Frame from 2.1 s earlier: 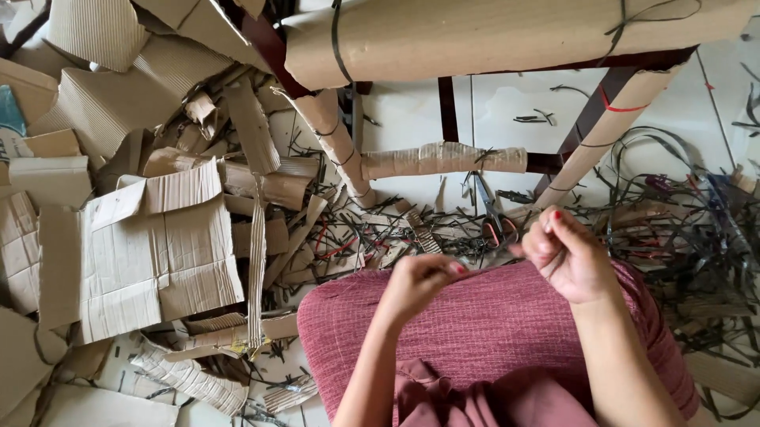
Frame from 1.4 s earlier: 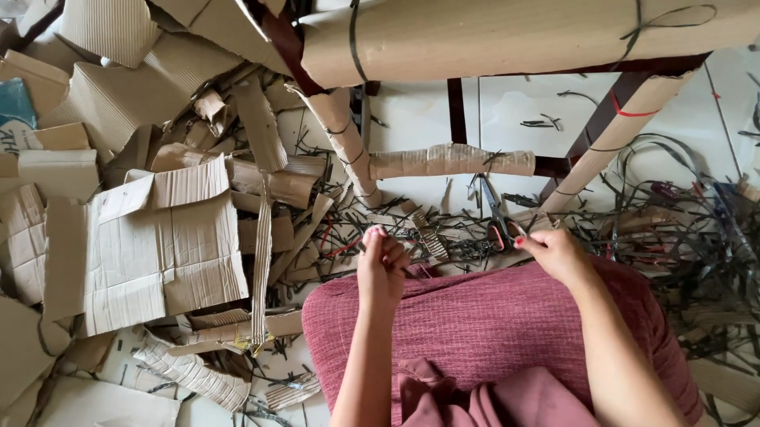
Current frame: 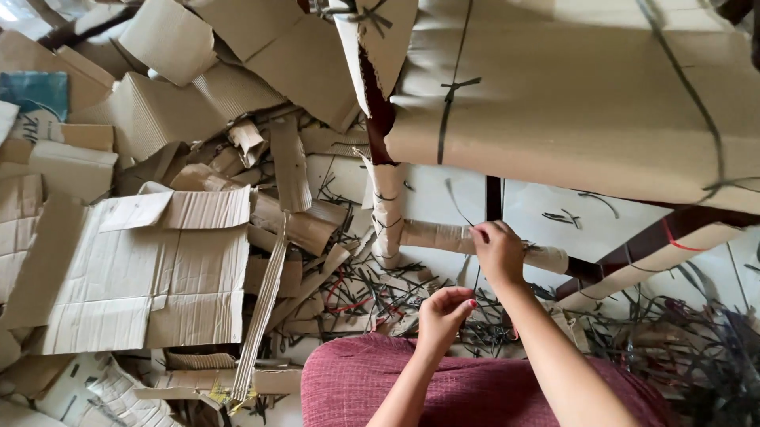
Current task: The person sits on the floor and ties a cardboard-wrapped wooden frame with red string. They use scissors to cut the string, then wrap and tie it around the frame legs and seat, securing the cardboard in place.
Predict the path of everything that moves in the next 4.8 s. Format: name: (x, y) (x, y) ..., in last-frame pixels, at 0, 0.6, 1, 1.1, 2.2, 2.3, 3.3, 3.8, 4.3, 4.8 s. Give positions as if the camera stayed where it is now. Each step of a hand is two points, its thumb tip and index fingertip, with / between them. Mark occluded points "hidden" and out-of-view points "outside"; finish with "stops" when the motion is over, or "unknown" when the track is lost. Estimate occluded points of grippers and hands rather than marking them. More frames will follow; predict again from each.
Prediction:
black plastic string: (477, 270) (460, 276) (461, 272) (463, 269) (483, 249) (484, 249) (471, 244) (472, 241) (477, 245) (477, 244)
left hand: (474, 303)/(472, 293) (458, 296)/(447, 285) (480, 286)/(452, 263) (478, 280)/(446, 257) (481, 287)/(480, 282) (477, 285)/(481, 280) (465, 254)/(471, 246) (466, 262)/(455, 235) (465, 264)/(462, 242) (468, 259)/(468, 258)
right hand: (472, 229)/(475, 228) (453, 264)/(474, 239) (449, 263)/(473, 245) (448, 261)/(473, 243) (476, 264)/(483, 264) (478, 262)/(482, 262) (468, 278)/(468, 270) (473, 253)/(479, 249) (490, 267)/(489, 275) (490, 262)/(484, 259)

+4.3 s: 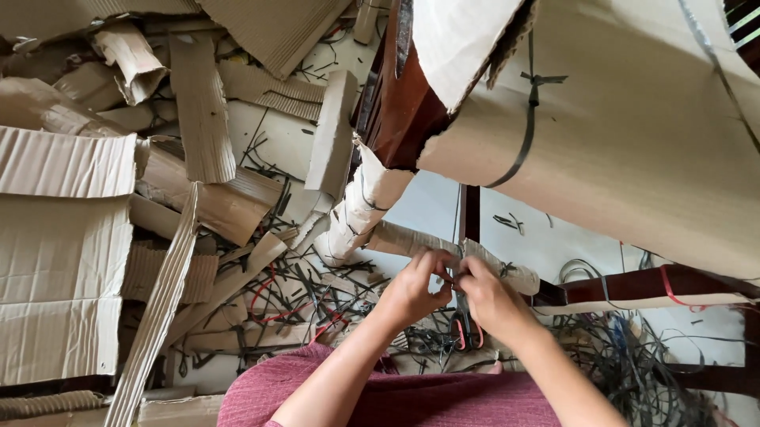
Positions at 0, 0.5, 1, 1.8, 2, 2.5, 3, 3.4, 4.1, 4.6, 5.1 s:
black plastic string: (458, 261) (461, 262) (457, 256) (454, 258) (454, 258) (458, 244) (461, 244) (465, 250) (460, 251) (460, 254) (449, 259)
left hand: (446, 284)/(450, 261) (454, 281)/(456, 280) (438, 284)/(436, 288) (455, 285)/(456, 284) (458, 279)/(459, 278) (457, 241)/(452, 239) (454, 244)/(460, 245) (457, 255)/(459, 249) (452, 253)/(456, 244) (456, 257)/(458, 253) (439, 242)/(440, 242)
right hand: (466, 285)/(463, 293) (469, 280)/(462, 277) (471, 230)/(467, 232) (474, 264)/(467, 249) (453, 277)/(452, 270) (461, 272)/(452, 268) (471, 263)/(463, 261) (473, 246)/(476, 244) (465, 257)/(464, 249) (462, 258)/(459, 254) (457, 283)/(453, 280)

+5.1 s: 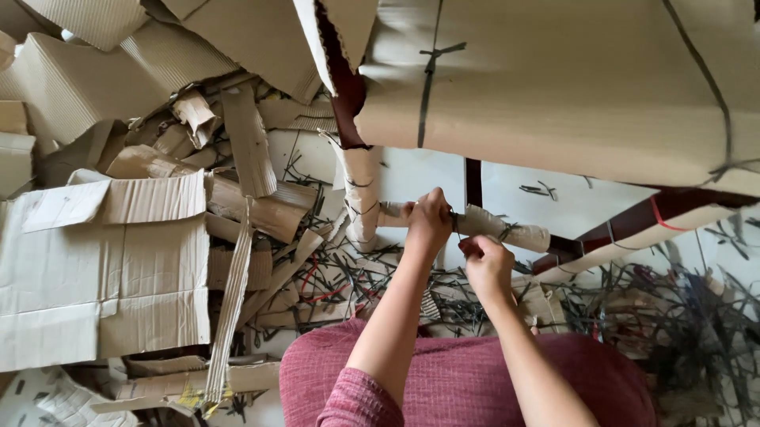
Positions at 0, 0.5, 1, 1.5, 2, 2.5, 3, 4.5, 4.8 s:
scissors with black and orange handles: (493, 285) (493, 285) (499, 280) (499, 290) (497, 299) (492, 288) (499, 289) (516, 310) (546, 319)
left hand: (446, 212)/(445, 212) (445, 254)/(442, 250) (454, 257)/(458, 251) (449, 257)/(457, 252) (442, 259)/(452, 255) (442, 258)/(454, 255) (444, 255)/(459, 255) (414, 288)/(424, 284) (407, 298)/(409, 287)
right hand: (466, 247)/(461, 244) (452, 253)/(452, 254) (505, 289)/(507, 283) (504, 309)/(514, 308) (496, 309)/(503, 326) (508, 292)/(489, 319) (502, 292)/(504, 321) (507, 327)/(515, 333) (517, 325)/(533, 340)

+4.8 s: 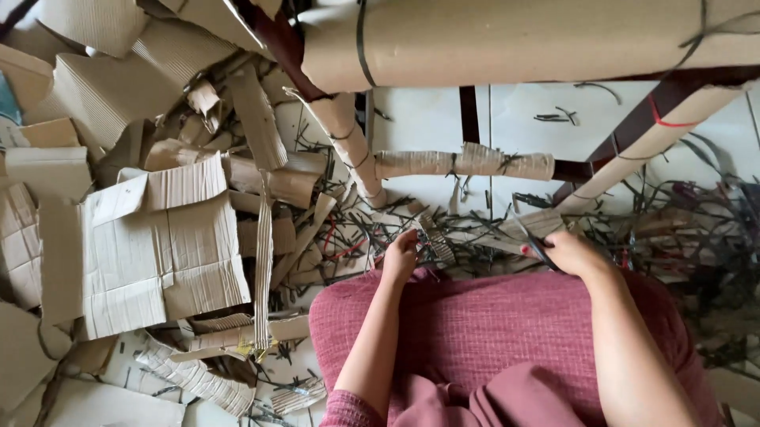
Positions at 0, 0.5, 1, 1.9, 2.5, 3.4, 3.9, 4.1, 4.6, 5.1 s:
scissors with black and orange handles: (533, 241) (534, 229) (516, 216) stops
black plastic string: hidden hidden hidden (476, 233) (489, 239) (469, 250) (442, 257) (444, 270) (445, 234) (464, 249)
left hand: (416, 243)/(418, 233) (431, 257)/(437, 250) (434, 269)/(439, 266) (435, 272)/(439, 267) (438, 272)/(441, 268) (452, 258)/(458, 249) (427, 242)/(417, 224) (398, 232)/(392, 225) (384, 232)/(379, 230) (442, 249)/(454, 239)
right hand: (519, 254)/(539, 268) (531, 251)/(550, 255) (497, 240)/(496, 235) (493, 222)/(492, 220) (501, 241)/(502, 238) (486, 238)/(480, 232) (463, 282)/(452, 273) (482, 277)/(472, 271) (504, 246)/(499, 235) (482, 264)/(475, 257)

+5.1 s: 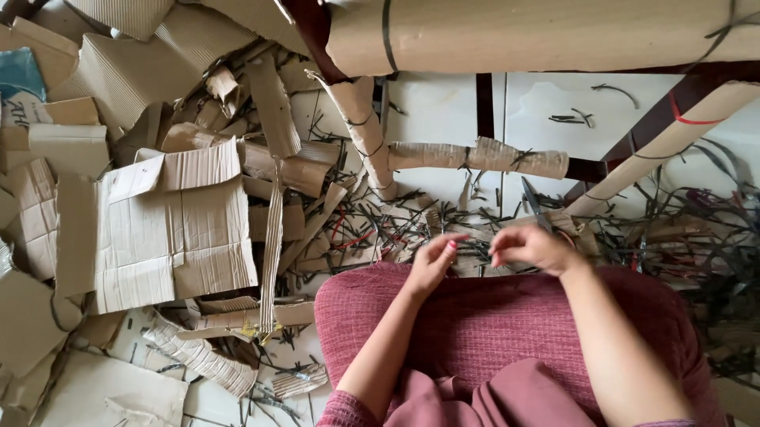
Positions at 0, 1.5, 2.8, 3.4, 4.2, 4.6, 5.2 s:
black plastic string: (477, 243) (418, 174) (403, 178) (411, 174) (402, 162) (396, 157) (406, 165)
left hand: (456, 241)/(469, 232) (410, 205)/(415, 199) (408, 200)/(397, 186) (412, 193)/(420, 194) (397, 184)/(403, 185) (401, 168)/(400, 162) (412, 189)/(404, 179)
right hand: (495, 259)/(488, 251) (413, 140)/(414, 142) (385, 163)/(418, 158) (412, 157)/(393, 152) (408, 158)/(398, 160) (404, 170)/(395, 172) (412, 168)/(403, 165)

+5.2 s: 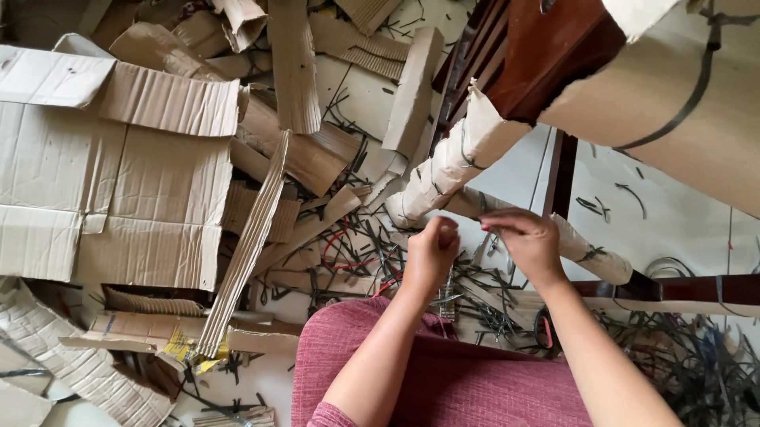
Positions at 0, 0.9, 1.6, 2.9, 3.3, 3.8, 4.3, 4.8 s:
black plastic string: (470, 216) (477, 201) (474, 206) (473, 213) (477, 218) (478, 214) (485, 212) (485, 215)
left hand: (457, 239)/(453, 226) (473, 224)/(472, 219) (473, 223)/(476, 219) (460, 227)/(461, 232) (478, 239)/(476, 242) (493, 251)/(487, 249) (491, 227)/(493, 214) (478, 188)/(467, 197)
right hand: (485, 226)/(482, 222) (482, 210)/(475, 211) (487, 214)/(481, 215) (493, 194)/(487, 194) (483, 185)/(476, 187) (487, 190)/(495, 172) (486, 227)/(481, 225) (481, 220)/(473, 221)

